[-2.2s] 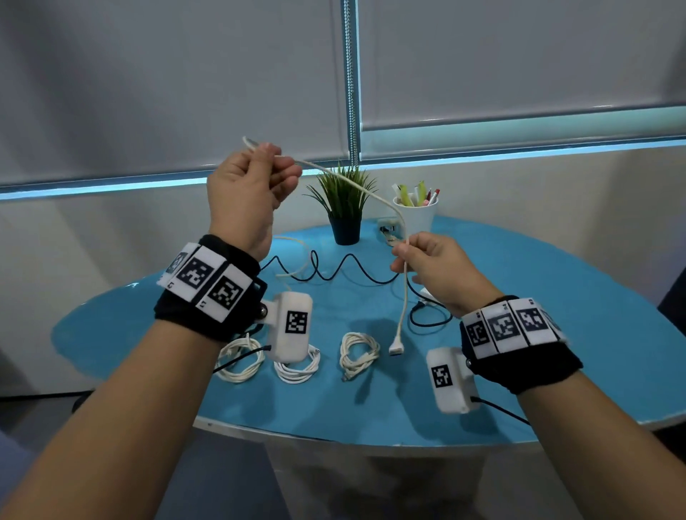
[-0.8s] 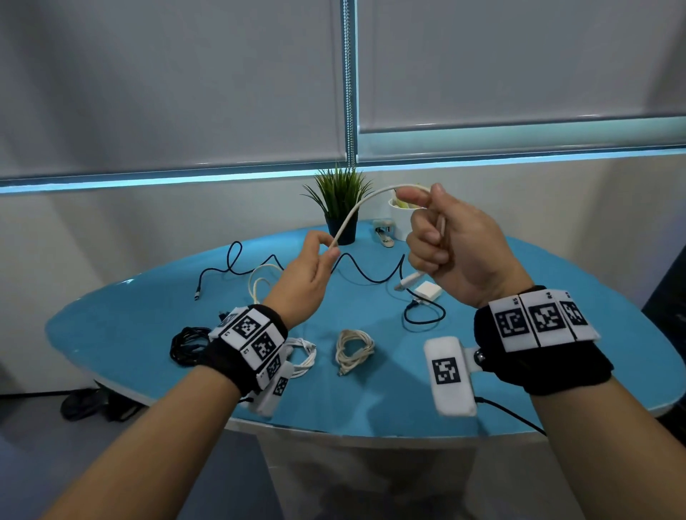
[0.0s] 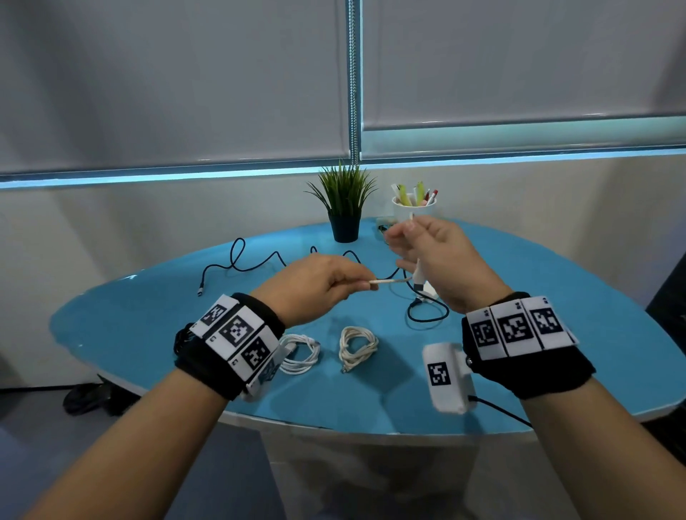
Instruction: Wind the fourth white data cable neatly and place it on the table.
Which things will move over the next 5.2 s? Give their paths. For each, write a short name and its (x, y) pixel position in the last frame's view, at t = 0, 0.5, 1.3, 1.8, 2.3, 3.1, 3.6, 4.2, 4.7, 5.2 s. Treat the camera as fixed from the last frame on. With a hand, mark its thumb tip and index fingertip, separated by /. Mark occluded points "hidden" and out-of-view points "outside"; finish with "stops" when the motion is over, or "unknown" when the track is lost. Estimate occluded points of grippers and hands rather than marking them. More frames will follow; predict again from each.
off-white data cable: (386, 281) (351, 236) (397, 281) (368, 229) (388, 237) (363, 251) (373, 247) (418, 265) (357, 288) (365, 282)
left hand: (370, 281)/(379, 284) (323, 227)/(322, 229) (374, 299)/(370, 304) (363, 220)/(358, 219) (369, 327)/(379, 296) (350, 239)/(354, 232) (354, 286)/(362, 288) (383, 332)/(390, 327) (341, 258)/(341, 270) (334, 235)/(340, 257)
right hand: (402, 224)/(387, 236) (386, 241)/(399, 275) (431, 198)/(418, 216) (371, 236)/(374, 270) (420, 198)/(413, 224) (370, 242)/(366, 273) (395, 212)/(402, 248) (419, 206)/(403, 220) (356, 256)/(353, 291) (364, 274)/(353, 271)

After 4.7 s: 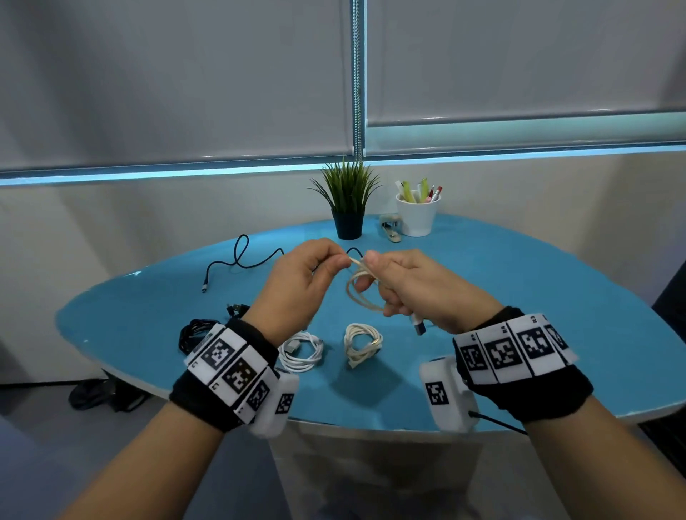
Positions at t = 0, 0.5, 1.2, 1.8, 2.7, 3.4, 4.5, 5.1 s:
off-white data cable: (362, 284) (370, 279) (370, 270) (362, 277) (361, 276) (379, 280) (357, 269) (343, 283)
left hand: (346, 254)/(346, 267) (339, 231)/(345, 253) (340, 237)/(346, 253) (342, 251)/(343, 255) (353, 258)/(358, 270) (362, 316)/(357, 297) (320, 267)/(332, 272) (337, 304)/(337, 282)
right hand: (362, 253)/(358, 288) (370, 270)/(358, 267) (390, 267)/(380, 269) (380, 275)/(370, 273) (379, 275)/(366, 253) (395, 261)/(385, 244) (375, 265)/(362, 258) (356, 276)/(344, 269)

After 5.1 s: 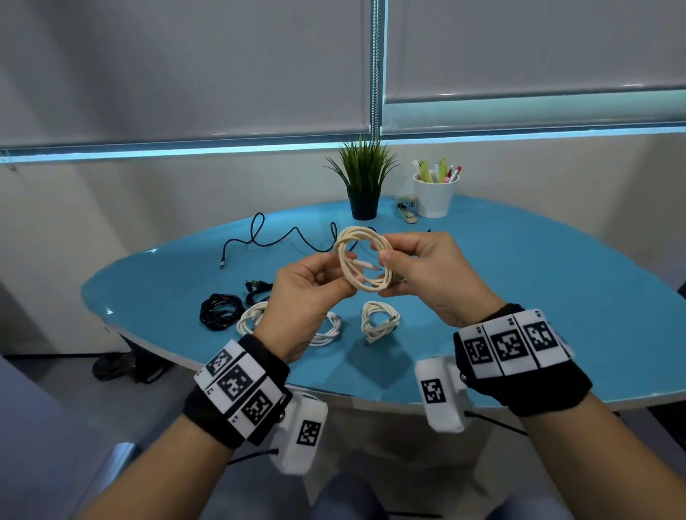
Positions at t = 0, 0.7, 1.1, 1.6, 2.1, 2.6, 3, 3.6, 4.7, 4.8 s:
off-white data cable: (364, 258) (356, 259) (362, 263) (354, 270) (359, 272) (364, 270) (361, 266) (359, 270) (346, 280) (347, 284)
left hand: (359, 279)/(359, 257) (344, 264)/(353, 263) (355, 263)/(359, 266) (339, 256)/(343, 259) (350, 274)/(354, 281) (347, 256)/(347, 274) (344, 262)/(336, 239) (341, 264)/(334, 265) (336, 283)/(333, 276) (337, 284)/(333, 284)
right hand: (377, 251)/(366, 244) (372, 258)/(361, 251) (378, 263)/(364, 255) (370, 269)/(353, 259) (376, 255)/(363, 253) (383, 251)/(372, 253) (380, 249)/(368, 244) (376, 254)/(365, 249) (367, 275)/(367, 272) (364, 279)/(366, 274)

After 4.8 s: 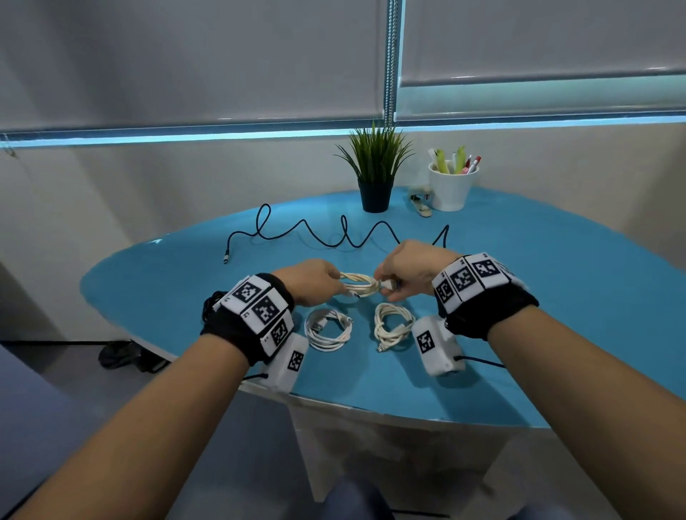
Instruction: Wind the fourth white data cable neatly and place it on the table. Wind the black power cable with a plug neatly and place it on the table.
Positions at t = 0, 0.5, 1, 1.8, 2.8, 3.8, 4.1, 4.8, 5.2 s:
black power cable with white plug: (345, 234) (345, 234) (349, 234) (379, 242) (405, 183) (374, 245) (375, 245) (422, 259) (426, 240)
left hand: (349, 285)/(345, 283) (343, 280)/(344, 282) (330, 247)/(330, 213) (320, 193)/(327, 201) (262, 225)/(256, 233) (307, 169)/(306, 193) (314, 213)/(297, 203) (396, 255)/(395, 260) (369, 211)/(367, 216)
right hand: (378, 279)/(379, 273) (390, 243)/(389, 242) (385, 213)/(381, 223) (465, 190)/(468, 185) (521, 130)/(512, 132) (403, 260)/(400, 276) (447, 201)/(427, 222) (429, 223)/(409, 214) (439, 216)/(444, 260)

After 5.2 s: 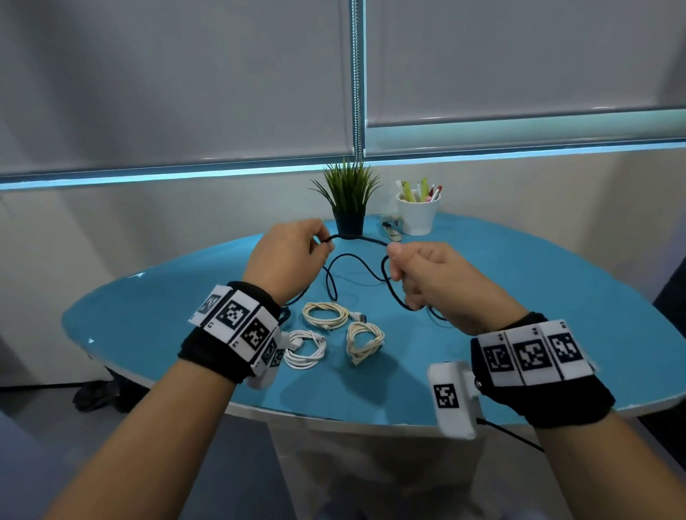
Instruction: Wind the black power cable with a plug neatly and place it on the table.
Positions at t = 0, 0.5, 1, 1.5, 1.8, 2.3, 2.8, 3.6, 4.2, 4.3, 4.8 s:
black power cable with white plug: (364, 259) (418, 273) (378, 265) (430, 251) (428, 280) (392, 261) (453, 254) (440, 236) (444, 275) (430, 273) (459, 235)
left hand: (333, 239)/(332, 243) (395, 355)/(388, 364) (358, 232)/(361, 234) (400, 322)/(394, 331) (411, 333)/(406, 340) (377, 225)/(376, 228) (424, 346)/(411, 348) (402, 265)/(397, 274) (428, 264)/(414, 279) (423, 243)/(411, 256) (421, 303)/(417, 309)
right hand: (387, 240)/(393, 278) (455, 194)/(438, 200) (401, 254)/(399, 289) (472, 186)/(453, 204) (434, 227)/(424, 241) (406, 248)/(400, 289) (464, 191)/(442, 203) (469, 189)/(453, 218) (442, 230)/(437, 253) (433, 235)/(428, 269) (486, 190)/(485, 223)

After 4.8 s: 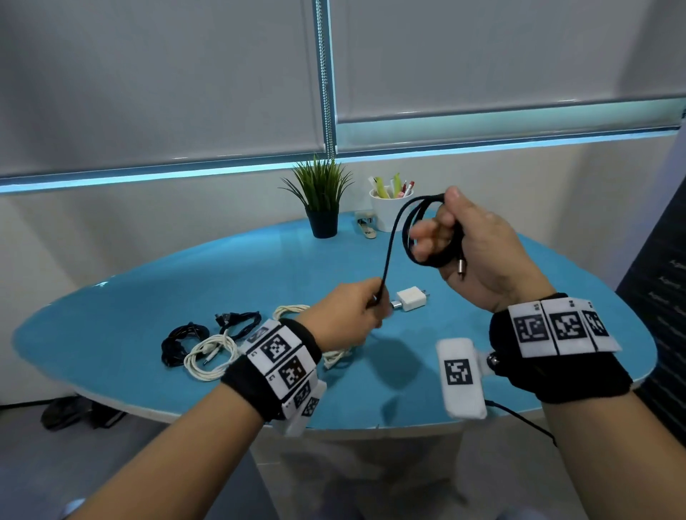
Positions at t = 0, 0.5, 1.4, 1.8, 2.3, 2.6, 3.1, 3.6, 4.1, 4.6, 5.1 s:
black power cable with white plug: (423, 233) (432, 236) (397, 269) (390, 274) (387, 263) (381, 257) (384, 297) (358, 275) (376, 273) (386, 260) (377, 269)
left hand: (390, 302)/(386, 309) (388, 311)/(383, 310) (397, 263)/(405, 274) (379, 247)/(382, 269) (351, 225)/(368, 260) (354, 215)/(355, 247) (392, 257)/(374, 284) (345, 232)/(344, 262) (356, 231)/(361, 259) (371, 208)/(366, 247) (374, 230)/(365, 251)
right hand: (447, 187)/(446, 221) (411, 235)/(412, 244) (413, 232)/(413, 265) (405, 257)/(400, 274) (401, 263)/(395, 279) (403, 281)/(385, 272) (440, 225)/(429, 227) (386, 276)/(381, 269) (387, 249)/(386, 245) (393, 257)/(389, 254) (410, 255)/(396, 261)

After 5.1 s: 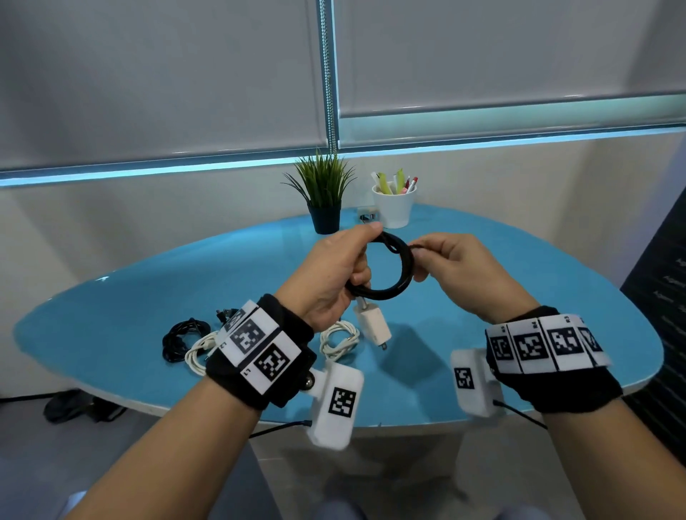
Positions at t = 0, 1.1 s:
left hand: (377, 226)/(369, 247) (362, 227)/(366, 247)
right hand: (414, 251)/(400, 257) (384, 256)/(393, 262)

